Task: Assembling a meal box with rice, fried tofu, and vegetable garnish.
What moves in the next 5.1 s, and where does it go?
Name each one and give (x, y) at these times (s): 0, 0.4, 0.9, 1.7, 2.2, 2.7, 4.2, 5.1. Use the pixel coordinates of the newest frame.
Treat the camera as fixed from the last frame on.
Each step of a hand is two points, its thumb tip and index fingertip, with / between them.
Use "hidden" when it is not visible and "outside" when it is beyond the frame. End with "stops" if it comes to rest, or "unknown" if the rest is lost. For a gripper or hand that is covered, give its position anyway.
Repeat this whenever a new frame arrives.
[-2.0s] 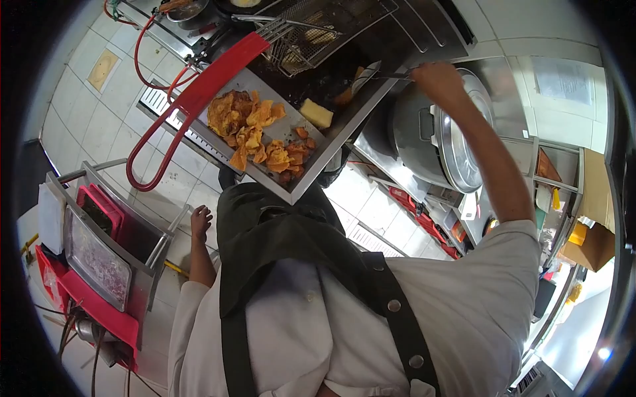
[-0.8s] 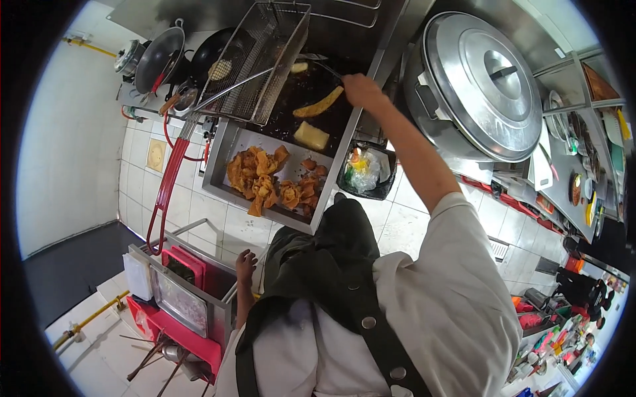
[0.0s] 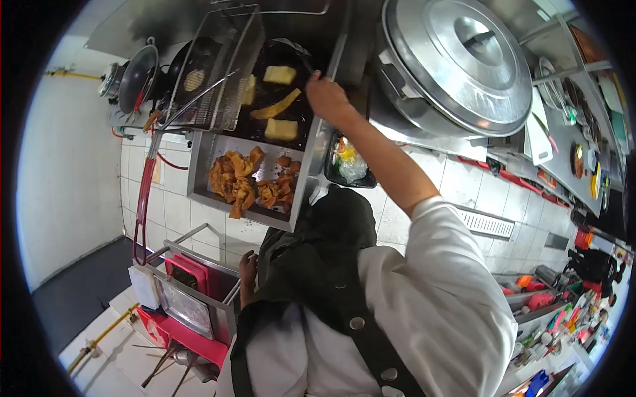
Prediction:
metal skimmer ladle: (295, 53) (279, 56) (276, 67) (268, 87) (255, 117) (272, 126) (277, 157) (270, 155)
rectangular fried tofu piece: (246, 89) (246, 89) (246, 89) (246, 89) (233, 128) (237, 132) (234, 163) (238, 150)
small golden fried strip: hidden hidden (261, 69) (251, 94) (245, 110) (257, 113) (261, 151) (263, 144)
left hand: (255, 255)/(255, 252) (245, 265)/(246, 261) (247, 269)/(246, 264) (256, 267)/(256, 263) (265, 266)/(264, 263) (276, 259)/(276, 255) (297, 249)/(303, 244) (296, 250)/(298, 245)
right hand: (317, 95)/(321, 75) (279, 87)/(284, 75) (292, 80)/(290, 84) (312, 94)/(307, 90) (299, 119)/(297, 114) (325, 169)/(321, 151) (317, 207)/(317, 196) (299, 193)/(299, 192)

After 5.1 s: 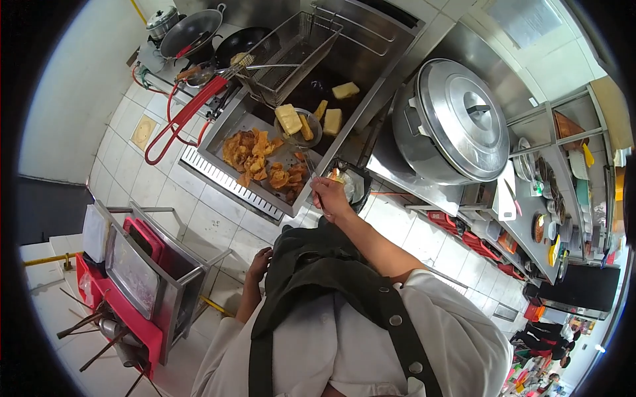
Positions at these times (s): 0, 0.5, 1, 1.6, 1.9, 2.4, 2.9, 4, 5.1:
metal skimmer ladle: (301, 142) (283, 119) (303, 125) (321, 102) (321, 95) (325, 96) (318, 97) (309, 108) (290, 114)
rectangular fried tofu piece: (332, 122) (332, 122) (332, 122) (332, 122) (335, 81) (338, 78) (334, 78) (323, 86) (292, 91)
rectangular fried tofu piece: (346, 90) (346, 90) (346, 90) (346, 90) (346, 90) (346, 90) (315, 65) (307, 81) (279, 93)
rectangular fried tofu piece: (288, 119) (277, 106) (302, 106) (315, 89) (310, 83) (309, 86) (304, 90) (278, 110) (263, 110)
long fried plantain slice: (320, 110) (320, 110) (320, 110) (329, 92) (322, 84) (321, 83) (321, 87) (303, 99) (281, 110)
small golden fried strip: (305, 127) (289, 114) hidden hidden hidden hidden hidden (302, 97) hidden
left hand: (272, 250)/(272, 247) (266, 256)/(266, 254) (254, 262)/(255, 260) (248, 260)/(248, 257) (245, 259)/(246, 256) (249, 259)/(250, 257) (248, 253)/(248, 250) (255, 251)/(256, 249) (266, 260)/(267, 259)
right hand: (312, 182)/(311, 183) (287, 157)/(288, 161) (288, 155)/(287, 157) (314, 119)/(314, 123) (309, 113)/(307, 118) (313, 125)/(314, 129) (313, 120)/(314, 124) (313, 140)/(314, 143) (317, 143)/(320, 146)

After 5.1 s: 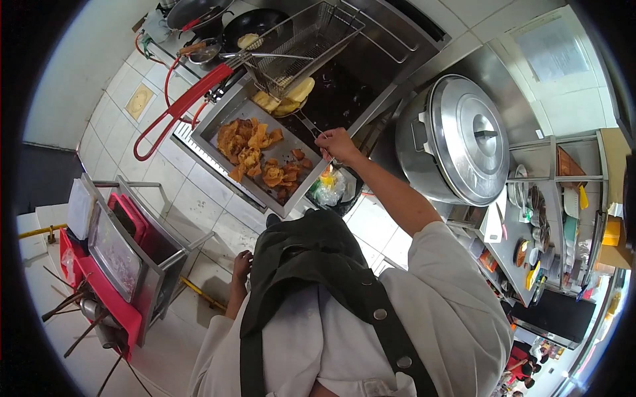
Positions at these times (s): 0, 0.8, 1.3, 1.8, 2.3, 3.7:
metal skimmer ladle: (293, 108) (321, 127) (314, 148) (317, 154) (301, 152) (311, 163)
rectangular fried tofu piece: (301, 89) (330, 105) (324, 122) (335, 131) (343, 135) (370, 134)
rectangular fried tofu piece: (285, 87) (333, 97) (310, 124) (345, 141) (364, 130) (379, 121)
rectangular fried tofu piece: (265, 100) (292, 111) (283, 127) (293, 128) (275, 130) (278, 131)
long fried plantain slice: (286, 108) (315, 124) (307, 144) (311, 147) (298, 150) hidden
small golden fried strip: hidden (311, 115) (304, 132) (312, 135) hidden hidden
left hand: (249, 251)/(250, 249) (265, 257)/(267, 251) (292, 246)/(293, 240) (343, 182)/(346, 188) (312, 188)/(313, 189) (326, 208)/(322, 206)
right hand: (317, 142)/(319, 146) (349, 170)/(349, 173) (348, 192)/(347, 194) (337, 209)/(333, 204) (351, 231)/(344, 228) (513, 202)/(510, 202)

